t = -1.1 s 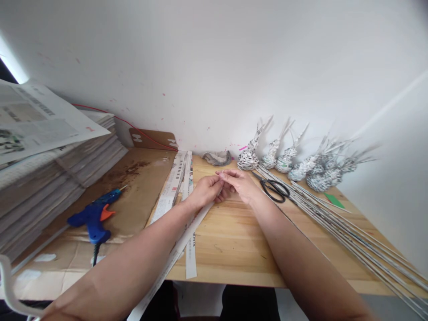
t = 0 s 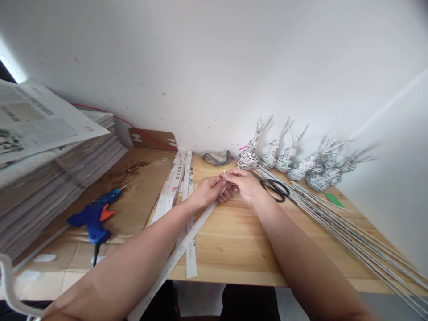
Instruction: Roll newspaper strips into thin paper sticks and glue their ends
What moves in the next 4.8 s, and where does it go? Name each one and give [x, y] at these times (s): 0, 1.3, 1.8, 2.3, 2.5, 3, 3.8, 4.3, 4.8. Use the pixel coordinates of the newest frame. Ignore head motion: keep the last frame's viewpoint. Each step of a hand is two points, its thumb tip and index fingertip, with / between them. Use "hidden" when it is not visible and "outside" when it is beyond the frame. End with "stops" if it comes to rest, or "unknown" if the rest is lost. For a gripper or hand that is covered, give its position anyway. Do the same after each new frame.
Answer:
newspaper strip / rolled paper stick: [189, 239] [192, 228] [198, 225] [201, 223] [202, 217] [204, 211] [209, 210] [213, 207] [214, 204]

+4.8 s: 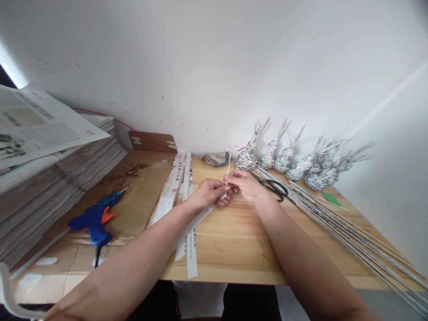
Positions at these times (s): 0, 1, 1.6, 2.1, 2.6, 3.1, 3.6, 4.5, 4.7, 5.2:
newspaper strip / rolled paper stick: [214, 205] [223, 196] [226, 192] [221, 180] [219, 177] [227, 182] [231, 181] [233, 181] [232, 175] [234, 175]
left hand: [233, 187]/[233, 193] [232, 187]/[232, 194] [232, 185]/[232, 193] [227, 177]/[230, 184] [225, 174]/[228, 181] [231, 183]/[233, 191] [234, 189]/[233, 196] stops
right hand: [225, 178]/[229, 182] [225, 176]/[227, 180] [230, 168]/[228, 176] unknown

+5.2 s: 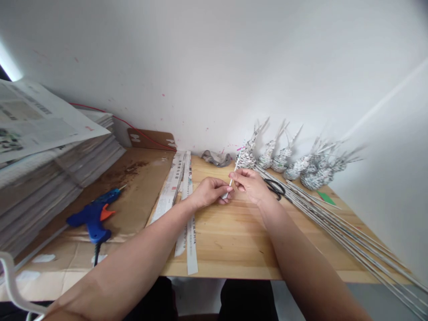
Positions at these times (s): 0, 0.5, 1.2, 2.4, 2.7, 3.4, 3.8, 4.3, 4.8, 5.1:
newspaper strip / rolled paper stick: [234, 174] [234, 170] [236, 168] [238, 168] [239, 167] [241, 165] [242, 162] [242, 157] [245, 156] [246, 153]
left hand: [234, 188]/[234, 194] [234, 187]/[233, 193] [234, 188]/[233, 194] [235, 190]/[234, 192] [234, 190]/[234, 192] [234, 191]/[233, 191] [233, 189]/[232, 187] stops

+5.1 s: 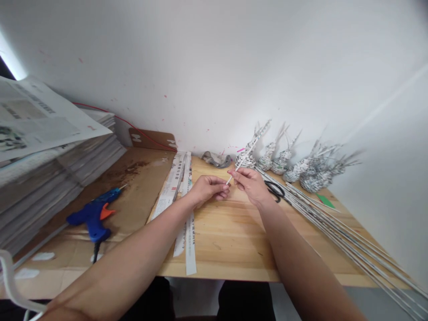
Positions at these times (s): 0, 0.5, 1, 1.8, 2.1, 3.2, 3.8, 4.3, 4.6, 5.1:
newspaper strip / rolled paper stick: [246, 155] [250, 165] [257, 167] [255, 171] [257, 169] [260, 169] stops
left hand: [230, 187]/[229, 185] [226, 178]/[225, 179] [226, 178]/[225, 176] [220, 171]/[219, 170] stops
right hand: [232, 172]/[232, 176] [232, 170]/[234, 177] [227, 172]/[228, 176] [233, 168]/[229, 169] [235, 168]/[231, 167] [234, 168]/[231, 167] [232, 169]/[231, 173] [239, 166]/[236, 164] [244, 163]/[239, 164] [245, 163]/[240, 168]

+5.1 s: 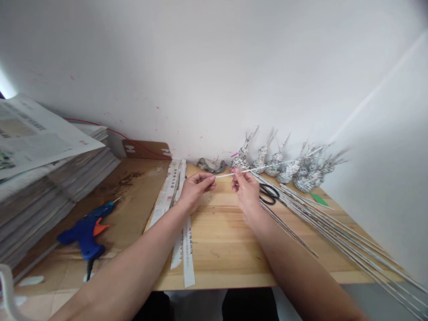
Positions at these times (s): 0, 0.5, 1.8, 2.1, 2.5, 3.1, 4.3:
newspaper strip / rolled paper stick: [253, 169] [254, 169] [255, 165] [257, 169] [257, 169] [257, 172] [220, 185]
right hand: [237, 168]/[234, 173] [234, 169]/[232, 173] [223, 176]/[224, 181] [223, 178]/[221, 176] [223, 177]/[220, 175] [225, 175]/[222, 179] [218, 186]/[219, 186]

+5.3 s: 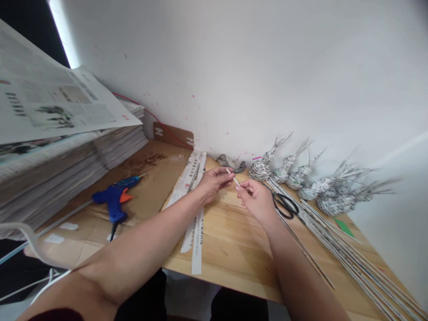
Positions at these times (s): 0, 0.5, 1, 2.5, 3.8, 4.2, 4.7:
newspaper strip / rolled paper stick: [238, 185] [238, 185] [236, 184] [251, 212] [246, 220] [248, 218] [269, 274]
left hand: [234, 175]/[232, 171] [235, 176]/[233, 172] [235, 176]/[233, 172] [236, 178]/[234, 175] [235, 176]/[233, 175] [236, 171]/[234, 172] [249, 192]/[250, 194]
right hand: [236, 186]/[237, 188] [238, 183]/[234, 189] [236, 185]/[233, 191] [235, 173]/[232, 172] [234, 170]/[233, 172] [244, 183]/[244, 183] [262, 236]/[250, 239]

